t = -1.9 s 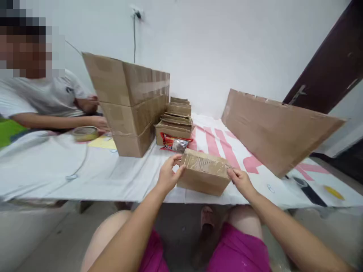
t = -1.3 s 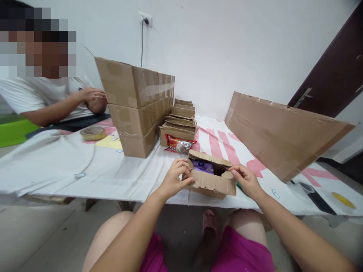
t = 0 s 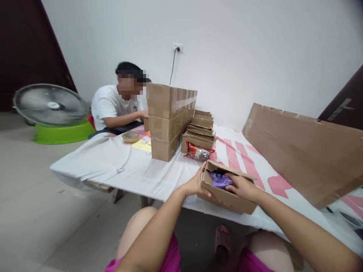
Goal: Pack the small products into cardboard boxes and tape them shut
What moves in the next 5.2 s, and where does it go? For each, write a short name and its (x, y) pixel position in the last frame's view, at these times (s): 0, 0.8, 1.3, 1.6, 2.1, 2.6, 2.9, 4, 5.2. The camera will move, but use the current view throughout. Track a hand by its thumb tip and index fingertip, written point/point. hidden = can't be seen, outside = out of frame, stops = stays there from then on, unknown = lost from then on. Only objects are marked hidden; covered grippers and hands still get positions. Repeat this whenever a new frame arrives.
small cardboard box: (228, 190) (199, 160) (198, 147) stops
purple tissue pack: (222, 181) (247, 178) (232, 194) (233, 193) (232, 187) (234, 171) (231, 166) (189, 180) (186, 163)
left hand: (212, 198)/(206, 160) (189, 166)/(178, 149) (199, 175)/(201, 168) (220, 196)/(221, 182) (220, 187)/(219, 178) (225, 182)/(220, 167) (224, 181)/(217, 165) (182, 187)/(183, 175) (184, 175)/(178, 164)
right hand: (227, 186)/(223, 176) (268, 170)/(265, 172) (247, 194)/(247, 190) (246, 195)/(245, 192) (236, 193)/(242, 185) (237, 185)/(242, 176) (235, 176)/(238, 167) (212, 199)/(209, 199) (194, 172)/(190, 165)

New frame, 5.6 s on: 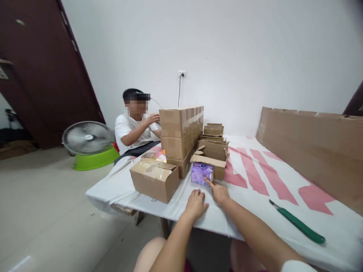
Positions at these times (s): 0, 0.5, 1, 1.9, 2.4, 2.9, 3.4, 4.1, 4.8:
small taped cardboard box: (154, 179) (154, 179) (156, 175) (156, 180) (179, 192) (250, 212) (252, 209) (256, 209) (257, 212)
green utility knife: (298, 223) (298, 223) (298, 223) (298, 223) (298, 223) (298, 223) (298, 223) (298, 223) (311, 232)
left hand: (207, 204)/(206, 196) (189, 183)/(185, 176) (167, 178)/(160, 175) (135, 177)/(133, 174) (164, 183)/(158, 178) (228, 200)/(220, 185) (230, 196)/(223, 186) (232, 195)/(226, 185) (233, 197)/(229, 186)
right hand: (215, 188)/(205, 177) (215, 191)/(211, 189) (215, 191)/(212, 191) (215, 191)/(212, 192) (218, 198)/(214, 192) (289, 230)/(278, 222) (357, 250)/(345, 240) (345, 269)/(346, 247) (321, 236)/(315, 226)

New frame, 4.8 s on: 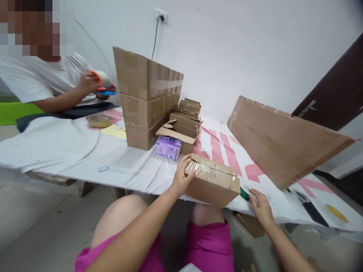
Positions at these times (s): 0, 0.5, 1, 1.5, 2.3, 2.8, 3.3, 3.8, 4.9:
green utility knife: (244, 194) (245, 172) (210, 165) (224, 172) (248, 196) (245, 206) stops
right hand: (249, 196)/(248, 191) (246, 173)/(243, 167) (217, 167)/(210, 160) (233, 175)/(226, 169) (246, 197)/(245, 192) (237, 176)/(235, 172) (213, 175)/(208, 174) (211, 167)/(210, 170) (217, 159)/(217, 160)

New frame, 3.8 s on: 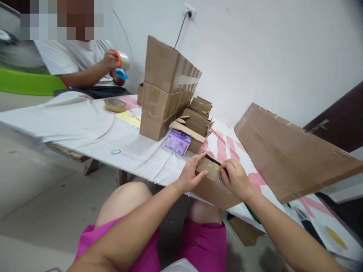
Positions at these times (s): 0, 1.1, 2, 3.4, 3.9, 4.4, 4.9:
right hand: (223, 168)/(221, 171) (229, 161)/(228, 162) (234, 185)/(228, 185) (216, 162)/(213, 165) stops

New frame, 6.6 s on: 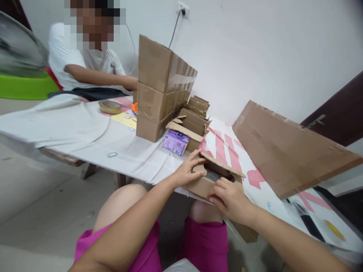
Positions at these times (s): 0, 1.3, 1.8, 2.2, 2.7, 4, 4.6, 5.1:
left hand: (204, 174)/(206, 163) (202, 174)/(200, 167) (201, 174)/(201, 167) (201, 173)/(202, 166) (201, 173)/(204, 167) (202, 171)/(204, 167) (205, 178)/(205, 155) (203, 164)/(198, 151)
right hand: (212, 196)/(211, 196) (209, 171)/(210, 163) (211, 163)/(211, 166) (213, 162)/(210, 162) (218, 166)/(216, 171) (266, 213)/(262, 212) (265, 209)/(262, 211) (240, 180)/(235, 174)

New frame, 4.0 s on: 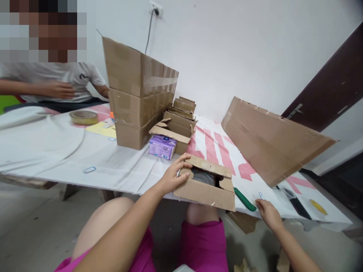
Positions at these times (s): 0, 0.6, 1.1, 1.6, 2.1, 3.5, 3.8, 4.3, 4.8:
small taped cardboard box: (206, 184) (206, 183) (206, 179) (203, 183) (207, 180) (208, 180) (206, 184) (171, 159) (157, 156)
pink and white wet wipes pack: (204, 178) (204, 178) (204, 178) (204, 178) (204, 178) (200, 177) (206, 164) (235, 180) (215, 189)
left hand: (190, 174)/(192, 169) (193, 180)/(192, 156) (189, 166)/(184, 153) (180, 166)/(184, 159) (188, 178)/(189, 170) (189, 187)/(188, 177) (185, 183)/(181, 176) (150, 171)/(143, 167) (164, 186)/(168, 180)
right hand: (258, 203)/(255, 203) (257, 200)/(255, 202) (227, 176)/(222, 172) (182, 196)/(180, 164) (212, 182)/(213, 164) (209, 185)/(206, 179) (219, 173)/(220, 157) (240, 190)/(244, 178) (219, 197)/(227, 183)

